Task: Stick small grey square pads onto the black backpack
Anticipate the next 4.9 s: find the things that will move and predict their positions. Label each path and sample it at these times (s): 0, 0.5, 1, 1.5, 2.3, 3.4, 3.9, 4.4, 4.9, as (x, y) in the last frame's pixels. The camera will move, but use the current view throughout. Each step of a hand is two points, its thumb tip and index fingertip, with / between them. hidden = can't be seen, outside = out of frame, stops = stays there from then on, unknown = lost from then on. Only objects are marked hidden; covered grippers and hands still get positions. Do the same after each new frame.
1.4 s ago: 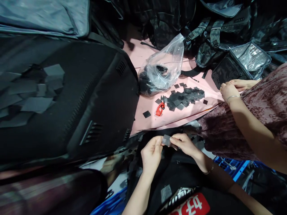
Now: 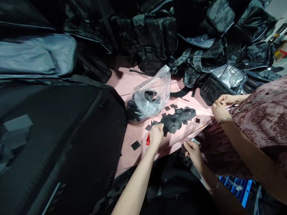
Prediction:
small grey square pad: hidden (173, 144) (177, 148) (164, 163) (167, 168) (162, 166) (155, 159) (177, 126) hidden
left hand: (165, 125)/(166, 130) (172, 144)/(171, 148) (175, 150)/(176, 151) (166, 165)/(160, 173) (166, 170)/(164, 177) (159, 171)/(162, 171) (145, 169)/(148, 168) (132, 179)/(134, 183) (154, 173)/(158, 168)
right hand: (184, 142)/(185, 150) (182, 141)/(177, 143) (182, 150)/(181, 143) (179, 158)/(174, 157) (179, 160)/(179, 167) (165, 169)/(165, 170) (159, 161)/(160, 163) (175, 124)/(174, 126) (163, 164)/(158, 157)

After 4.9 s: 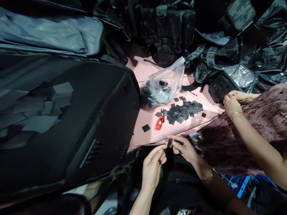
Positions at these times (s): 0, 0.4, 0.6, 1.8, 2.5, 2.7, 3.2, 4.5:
small grey square pad: (170, 143) (174, 144) (176, 142) (178, 152) (180, 140) (171, 143) (174, 145) (181, 140)
left hand: (164, 149)/(166, 147) (173, 147)/(173, 150) (176, 144)/(175, 148) (175, 150)/(174, 151) (169, 148)/(166, 150) (168, 142)/(169, 142) (171, 144)/(170, 149) (164, 144)/(162, 151)
right hand: (172, 143)/(167, 139) (174, 139)/(173, 143) (178, 136)/(178, 141) unknown

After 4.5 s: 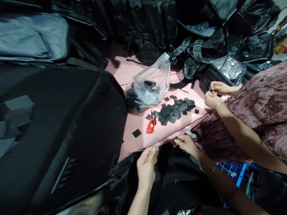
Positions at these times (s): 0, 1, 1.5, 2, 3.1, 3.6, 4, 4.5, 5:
small grey square pad: (175, 141) (166, 159) (175, 146) (169, 143) (168, 136) hidden hidden hidden hidden
small grey square pad: hidden hidden hidden hidden hidden hidden (164, 143) (153, 151) (186, 142)
left hand: (156, 149)/(155, 156) (167, 160)/(166, 154) unknown
right hand: (174, 142)/(175, 146) (166, 148)/(163, 144) (172, 146)/(168, 139) (166, 140)/(167, 147) (168, 137)/(172, 143) unknown

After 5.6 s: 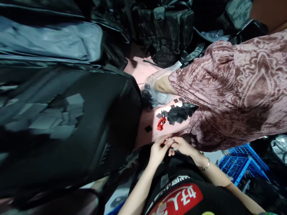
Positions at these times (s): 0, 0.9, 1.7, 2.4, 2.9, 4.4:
small grey square pad: hidden hidden (170, 150) (166, 146) (160, 153) (161, 157)
left hand: (171, 142)/(171, 137) (154, 152)/(157, 151) (165, 147)/(165, 150) (150, 157)/(150, 162) (159, 158)/(160, 159) (161, 155)/(159, 163)
right hand: (167, 145)/(165, 145) (178, 121)/(178, 119) unknown

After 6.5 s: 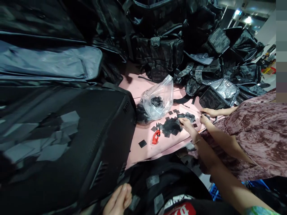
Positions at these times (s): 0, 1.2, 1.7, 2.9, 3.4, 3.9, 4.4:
small grey square pad: hidden (153, 164) (158, 172) (155, 165) (146, 170) (147, 172) (155, 164)
left hand: (131, 185)/(130, 192) (151, 168)/(153, 171) (158, 175)/(157, 174) unknown
right hand: (177, 119)/(178, 120) (153, 165)/(164, 170) (155, 182)/(169, 175) (159, 171)/(158, 179) (155, 157)/(152, 167) (151, 174)/(154, 181) (158, 156)/(158, 164)

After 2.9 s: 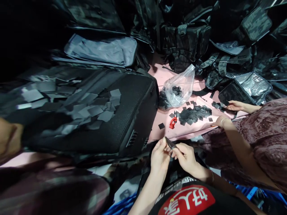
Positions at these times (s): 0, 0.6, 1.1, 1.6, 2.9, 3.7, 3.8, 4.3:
small grey square pad: (170, 144) (163, 146) (164, 148) (170, 143) hidden hidden hidden hidden
right hand: (174, 149)/(172, 156) (171, 138)/(168, 145) (167, 151)/(169, 156) (174, 137)/(172, 144) (182, 120)/(180, 118) (178, 115)/(176, 116) (178, 114)/(176, 115) (180, 128)/(177, 129)

